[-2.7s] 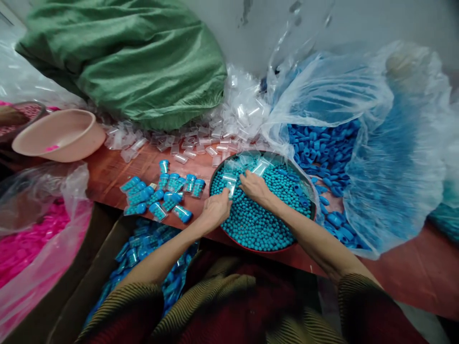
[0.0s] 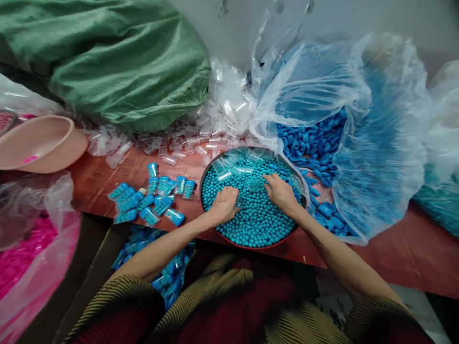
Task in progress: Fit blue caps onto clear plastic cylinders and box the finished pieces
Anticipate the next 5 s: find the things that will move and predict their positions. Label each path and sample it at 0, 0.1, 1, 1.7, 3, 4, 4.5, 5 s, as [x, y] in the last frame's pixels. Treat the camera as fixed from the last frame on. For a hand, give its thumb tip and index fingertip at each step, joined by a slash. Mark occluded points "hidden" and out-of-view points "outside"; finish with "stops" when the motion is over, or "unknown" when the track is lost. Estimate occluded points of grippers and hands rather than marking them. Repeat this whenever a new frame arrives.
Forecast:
left hand: [238, 209]/[239, 198] [238, 209]/[239, 198] [241, 213]/[244, 185] [240, 209]/[244, 196] [217, 200]/[220, 188] [249, 200]/[244, 179] [254, 204]/[243, 179] [251, 204]/[246, 180]
right hand: [265, 185]/[260, 177] [261, 185]/[254, 174] [255, 175]/[246, 169] [259, 172]/[252, 169] [262, 171]/[259, 167] [248, 170]/[241, 175] [254, 189]/[252, 186] [241, 182]/[234, 179]

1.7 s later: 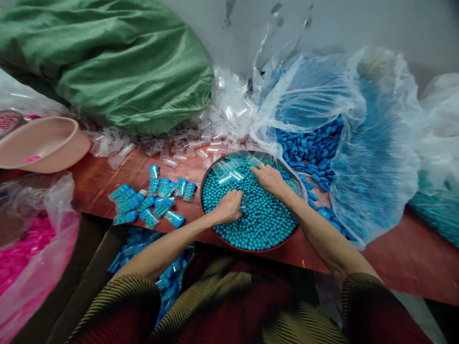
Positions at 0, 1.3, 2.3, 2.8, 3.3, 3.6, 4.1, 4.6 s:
left hand: [240, 211]/[243, 199] [217, 202]/[220, 190] [248, 203]/[244, 182] [253, 207]/[243, 182] [251, 206]/[246, 183] [243, 203]/[238, 186] [243, 203]/[244, 199] [241, 199]/[238, 198]
right hand: [258, 175]/[251, 172] [262, 174]/[258, 171] [247, 173]/[241, 178] [253, 192]/[251, 189] [240, 185]/[234, 182] [270, 171]/[268, 167] [266, 184]/[265, 185] [259, 195]/[265, 195]

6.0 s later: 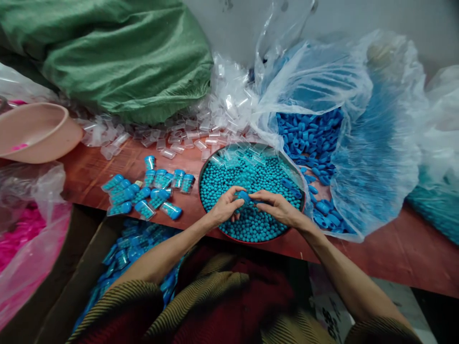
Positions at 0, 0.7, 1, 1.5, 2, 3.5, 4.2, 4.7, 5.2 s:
clear plastic cylinder: [240, 202] [243, 196] [239, 201] [176, 187] [177, 195] stops
blue plastic cap: [244, 197] [246, 189] [239, 191] [184, 185] [175, 186] stops
blue plastic cap: hidden hidden hidden hidden [263, 185] [260, 188] [261, 179] [250, 188] [252, 188]
left hand: [248, 200]/[247, 191] [248, 196]/[249, 184] [244, 195]/[244, 188] [183, 187]/[180, 177] [245, 192]/[248, 182] [246, 188]/[250, 185] [249, 191]/[250, 184] [251, 194]/[251, 181] [253, 196]/[253, 182]
right hand: [255, 204]/[247, 199] [235, 209]/[246, 180] [229, 207]/[241, 187] [284, 188]/[286, 182] [276, 189]/[263, 183] [260, 193]/[258, 187] [261, 186]/[257, 176] [256, 191]/[249, 183] [257, 189]/[249, 186]

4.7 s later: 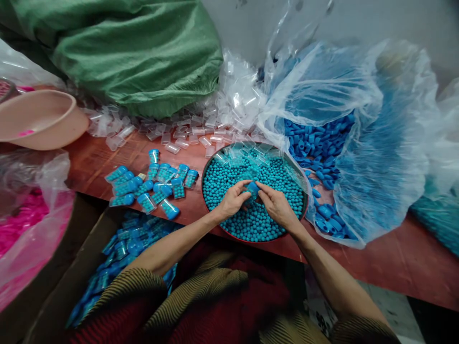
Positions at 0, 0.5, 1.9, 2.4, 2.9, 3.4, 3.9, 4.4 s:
clear plastic cylinder: [249, 195] [250, 194] [248, 195] [247, 202] [241, 200] [179, 171] [169, 175] [169, 175]
blue plastic cap: [252, 188] [254, 188] [249, 187] [247, 192] [240, 187] [184, 166] [173, 169] [173, 169]
handful of blue plastic caps: hidden hidden hidden hidden hidden hidden [334, 152] [295, 156]
left hand: [254, 194]/[254, 181] [256, 196]/[256, 182] [254, 194]/[255, 181] [253, 197]/[251, 191] [247, 188]/[245, 187] [186, 167]/[183, 163] [168, 163]/[168, 160] [242, 179]/[244, 171]
right hand: [259, 191]/[252, 182] [260, 189]/[252, 186] [239, 212]/[248, 178] [236, 211]/[244, 185] [232, 209]/[240, 181] [300, 159]/[297, 153] [330, 152]/[341, 149] [297, 148]/[293, 150]

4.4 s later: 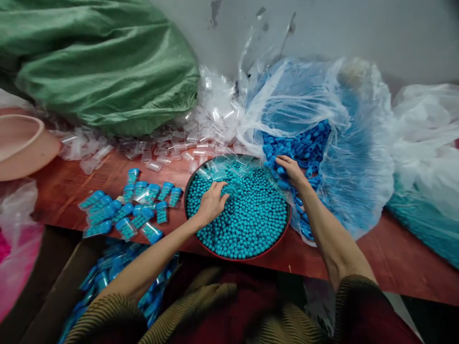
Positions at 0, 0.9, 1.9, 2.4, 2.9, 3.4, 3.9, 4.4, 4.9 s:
clear plastic cylinder: [227, 191] [227, 198] [235, 206] [235, 207] [236, 210] [229, 209] [234, 210] stops
blue plastic cap: hidden hidden [240, 200] [239, 202] [239, 205] [233, 207] [239, 207] stops
handful of blue plastic caps: [276, 165] [249, 188] stops
left hand: [227, 194]/[228, 185] [231, 200]/[229, 197] [239, 209]/[239, 197] [241, 212]/[240, 198] [241, 220]/[242, 199] [231, 217]/[234, 204] [237, 220]/[237, 202] stops
right hand: [277, 158]/[275, 159] [248, 201]/[247, 204] [241, 197]/[236, 196] [242, 203]/[240, 201] [244, 207]/[239, 204] [246, 208]/[248, 213] [240, 205]/[240, 207] [243, 209]/[241, 215] [245, 208]/[241, 195]

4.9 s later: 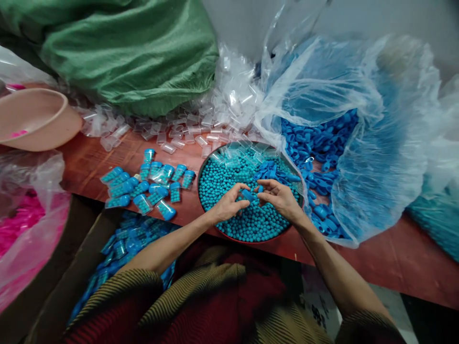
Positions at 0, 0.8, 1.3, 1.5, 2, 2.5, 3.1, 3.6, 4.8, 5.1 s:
clear plastic cylinder: [244, 198] [247, 202] [198, 184] [188, 186] [163, 190] stops
blue plastic cap: [247, 194] [247, 192] [205, 182] [195, 181] [167, 180] stops
clear plastic cylinder: hidden hidden hidden hidden [244, 175] [246, 178] [245, 184] [244, 189] [244, 197] [246, 194]
blue plastic cap: hidden hidden hidden hidden hidden [260, 178] [249, 179] [247, 183] [248, 193] [249, 189]
left hand: [250, 202]/[251, 190] [251, 198]/[252, 188] [206, 188]/[206, 176] [172, 178]/[167, 166] [246, 182]/[248, 174] [246, 182]/[245, 178] [251, 188]/[250, 179] [252, 188]/[250, 178] [250, 199]/[250, 190] [249, 196]/[250, 179]
right hand: [258, 193]/[254, 182] [236, 209]/[246, 182] [244, 197]/[242, 186] [264, 177]/[259, 173] [257, 198]/[258, 197] [259, 184]/[257, 175] [256, 183]/[249, 175] [259, 191]/[247, 184] [258, 194]/[254, 183] [243, 199]/[245, 179]

